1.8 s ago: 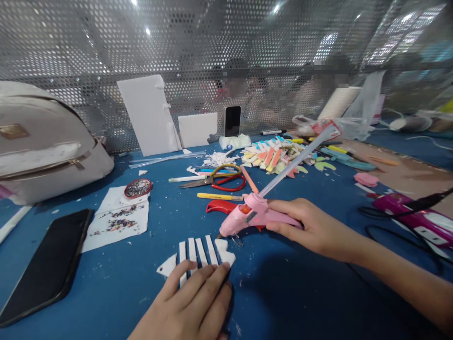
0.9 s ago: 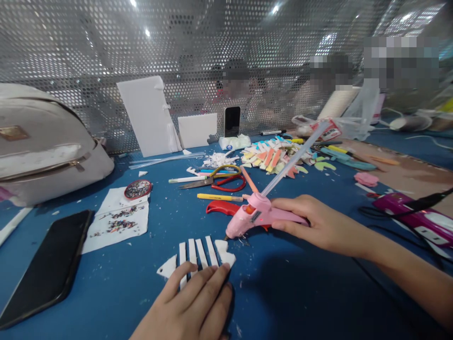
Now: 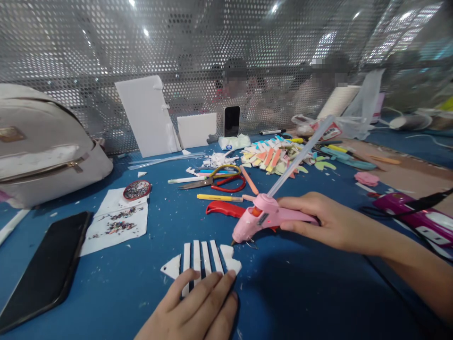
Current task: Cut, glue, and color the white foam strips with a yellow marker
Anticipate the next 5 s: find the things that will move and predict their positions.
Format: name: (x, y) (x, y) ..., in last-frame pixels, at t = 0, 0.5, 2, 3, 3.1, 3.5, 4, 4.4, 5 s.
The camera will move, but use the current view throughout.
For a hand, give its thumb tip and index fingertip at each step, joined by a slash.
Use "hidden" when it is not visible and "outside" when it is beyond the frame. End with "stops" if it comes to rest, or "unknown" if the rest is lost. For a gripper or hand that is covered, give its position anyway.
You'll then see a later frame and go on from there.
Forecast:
pink hot glue gun: (264, 216) (262, 212) (247, 212) (251, 205) (252, 205) (254, 203) (253, 204) (253, 202) (243, 206)
left hand: (222, 323)/(235, 294) (229, 328)/(237, 297) (169, 272)/(178, 242) (176, 258)/(180, 227) (176, 258)/(180, 228) (176, 265)/(181, 229) (164, 265)/(172, 229) (161, 264)/(169, 230) unknown
right hand: (275, 224)/(268, 221) (273, 220)/(261, 216) (258, 219)/(255, 223) (265, 214)/(268, 221) (266, 215)/(268, 221) (268, 214)/(270, 221) (264, 216)/(270, 221) (264, 212)/(271, 220) (249, 221)/(245, 214)

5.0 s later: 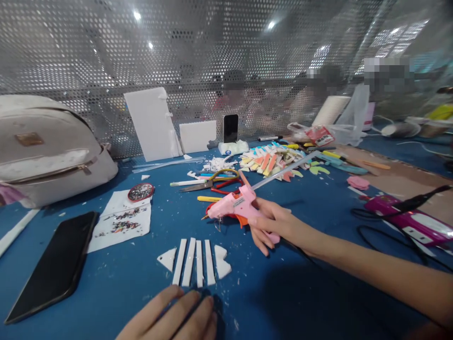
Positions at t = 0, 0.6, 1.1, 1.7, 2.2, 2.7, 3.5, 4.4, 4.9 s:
right hand: (244, 218)/(242, 213) (239, 216)/(238, 225) (244, 210)/(242, 220) (244, 213)/(248, 224) (245, 214)/(248, 224) (244, 212)/(247, 221) (244, 209)/(248, 220) (246, 209)/(258, 224) (245, 209)/(254, 224)

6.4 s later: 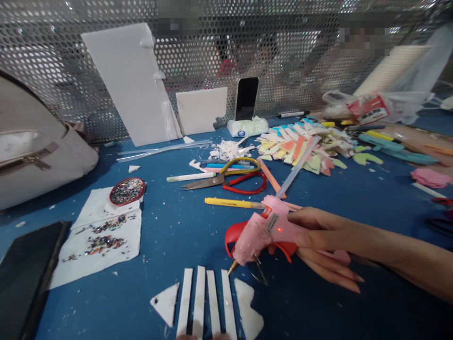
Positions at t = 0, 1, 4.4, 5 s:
pink hot glue gun: (271, 229) (272, 232) (296, 278) (297, 279)
left hand: (251, 302)/(250, 277) (250, 309)/(249, 284) outside outside
right hand: (287, 235)/(287, 247) (288, 240)/(299, 257) (328, 315)/(295, 291) (333, 322)/(300, 291)

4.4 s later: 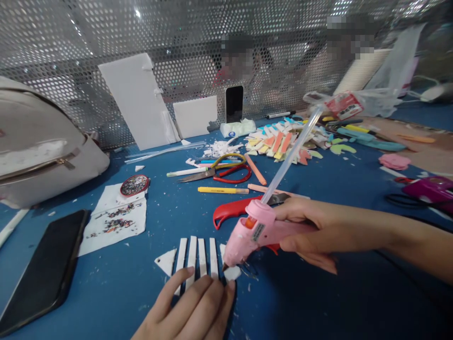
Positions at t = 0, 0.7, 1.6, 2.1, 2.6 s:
right hand: (273, 245)/(264, 246) (274, 247)/(267, 246) (275, 248)/(262, 244) (273, 256)/(256, 242) (274, 256)/(258, 243)

